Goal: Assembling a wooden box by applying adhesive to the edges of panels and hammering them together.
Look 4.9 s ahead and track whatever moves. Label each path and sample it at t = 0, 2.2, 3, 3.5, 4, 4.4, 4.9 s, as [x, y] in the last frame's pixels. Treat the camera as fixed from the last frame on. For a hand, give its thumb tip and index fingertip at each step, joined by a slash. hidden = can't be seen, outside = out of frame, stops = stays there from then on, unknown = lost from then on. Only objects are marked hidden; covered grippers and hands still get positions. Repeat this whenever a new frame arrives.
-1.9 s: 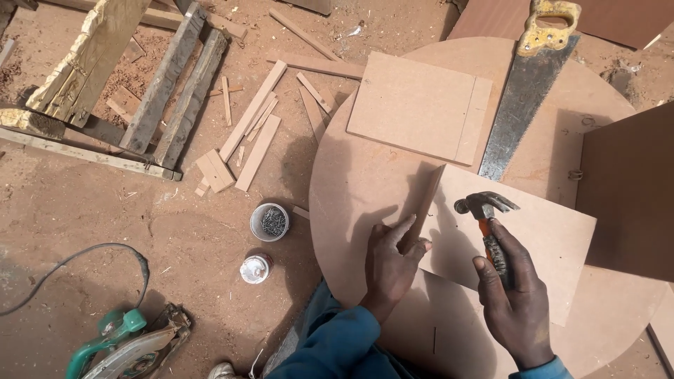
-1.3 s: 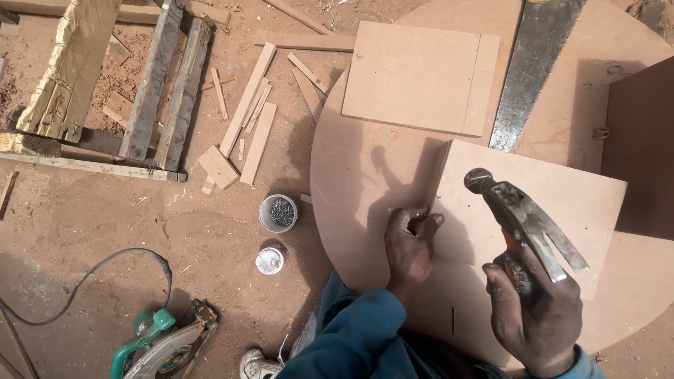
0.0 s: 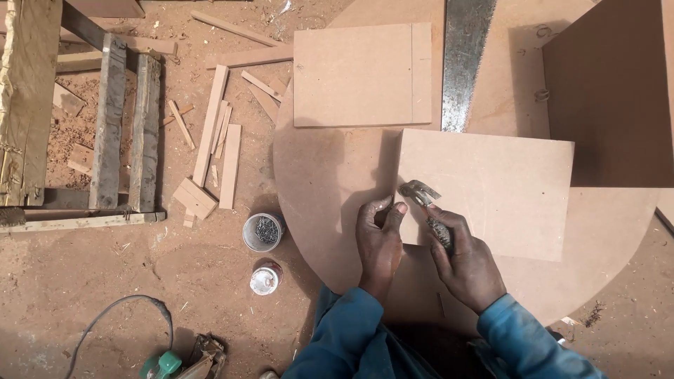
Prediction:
claw hammer with orange and black handle: [434, 219] [436, 282] [425, 294] stops
U-shaped wooden panel assembly: [484, 196] [420, 314] [458, 274] [434, 230] [433, 212] [437, 199] [455, 208]
long metal nail: [440, 304] [440, 304] [440, 304] [440, 304] [506, 295] [523, 284] hidden
left hand: [401, 206]/[391, 200] [350, 325]/[335, 306] [331, 334]/[340, 327] [307, 285]/[310, 280] [369, 240]/[355, 234] [360, 241]/[358, 244] [351, 256]/[354, 257]
right hand: [433, 241]/[434, 212] outside/[447, 357] [444, 306]/[443, 282] [465, 319]/[471, 304] [497, 300]/[507, 294] [485, 289]/[484, 283] [479, 304]/[480, 303]

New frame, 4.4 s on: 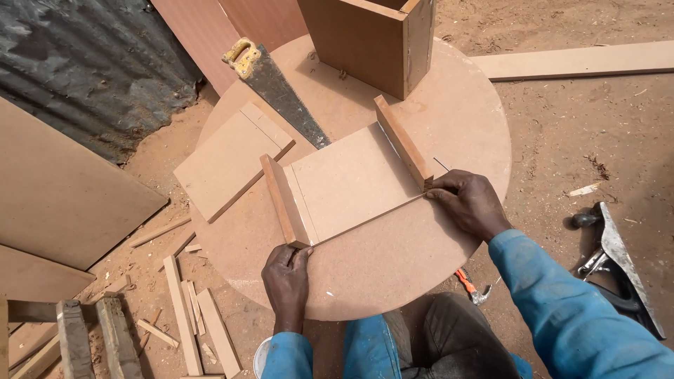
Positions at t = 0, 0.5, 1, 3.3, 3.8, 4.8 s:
claw hammer with orange and black handle: [468, 284] [468, 284] [468, 284] hidden [374, 233] [366, 239]
U-shaped wooden panel assembly: [350, 184] [378, 184] [399, 170] [399, 170] [398, 176] [402, 194]
left hand: [307, 254]/[309, 258] [313, 274]/[318, 273] [326, 355]/[331, 355] [336, 256]/[324, 267] [333, 257]/[322, 263] [341, 246]/[336, 258]
right hand: [428, 195]/[425, 194] [445, 214]/[451, 216] [417, 282]/[420, 275] unknown

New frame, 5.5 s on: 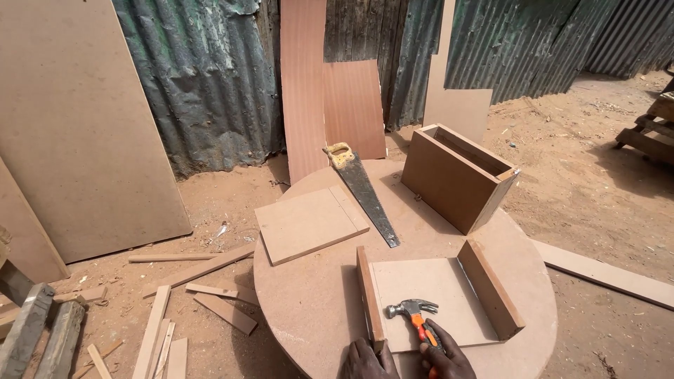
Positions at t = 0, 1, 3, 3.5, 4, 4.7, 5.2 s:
claw hammer with orange and black handle: hidden [390, 325] hidden hidden outside stops
left hand: [386, 339]/[373, 355] [391, 346]/[371, 351] outside outside outside outside outside

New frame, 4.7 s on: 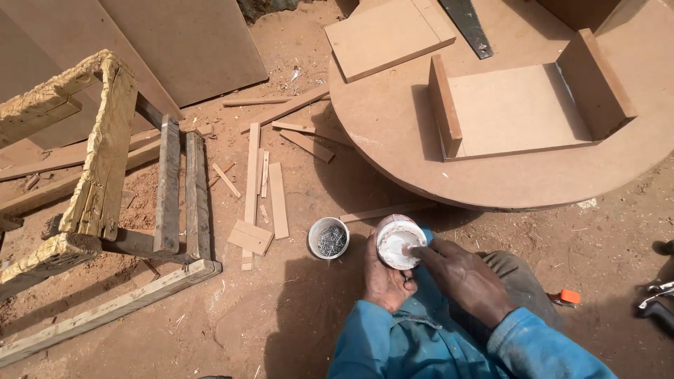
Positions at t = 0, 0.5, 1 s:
small tub of white glue: [400, 242] [405, 241] [386, 239]
flat glue spreader stick: [408, 249] [424, 250] [412, 250]
left hand: [370, 233]/[406, 240] [373, 232]/[407, 235] [356, 234]/[387, 235]
right hand: [427, 271]/[413, 252] [439, 250]/[444, 263] [440, 257]/[437, 269]

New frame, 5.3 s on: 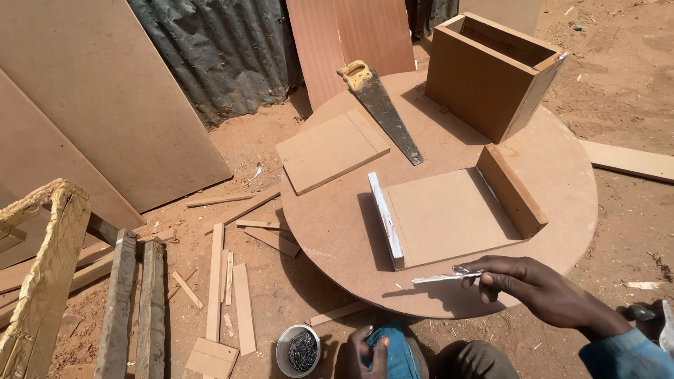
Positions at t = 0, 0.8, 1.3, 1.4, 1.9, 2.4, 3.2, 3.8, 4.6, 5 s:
U-shaped wooden panel assembly: [448, 216] [418, 220] [413, 220] [416, 218] [414, 221] [410, 221] [405, 229] [404, 226] [403, 223] [405, 229]
flat glue spreader stick: [444, 278] [493, 200] [505, 217] [483, 213] [528, 238] [487, 242] [493, 248] [489, 203] [489, 228] [494, 229]
left hand: [385, 336]/[373, 331] [451, 303]/[427, 280] [469, 276]/[458, 264] [466, 271]/[461, 267] [471, 276]/[458, 270] [466, 276]/[453, 266] [467, 282]/[455, 272] [467, 278]/[457, 269] [465, 278]/[451, 268] [468, 281]/[455, 272]
right hand: [482, 274]/[476, 297] [516, 223]/[503, 208] [535, 231]/[515, 227] [507, 225]/[504, 234] [557, 248]/[548, 260] [527, 256]/[505, 245] [529, 273]/[511, 251] [515, 236]/[503, 216] [523, 264]/[508, 241] [529, 259]/[510, 236]

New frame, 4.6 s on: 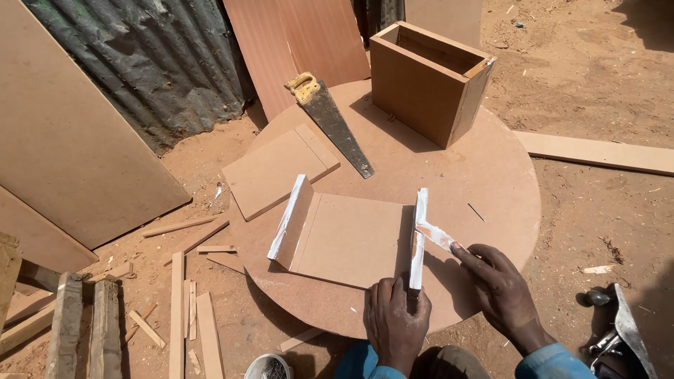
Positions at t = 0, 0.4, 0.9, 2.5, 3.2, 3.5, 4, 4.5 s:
U-shaped wooden panel assembly: [350, 240] [352, 245] [351, 243] [352, 240] [365, 243] stops
flat glue spreader stick: [436, 236] [439, 238] [434, 238] [417, 287] outside outside outside outside
left hand: [417, 290]/[403, 281] [420, 294]/[407, 285] [419, 292]/[407, 282] [414, 291]/[399, 285] outside outside outside outside
right hand: [471, 270]/[455, 248] [474, 266]/[455, 245] [471, 273]/[452, 250] [455, 286]/[443, 265] outside outside outside/[379, 378] outside

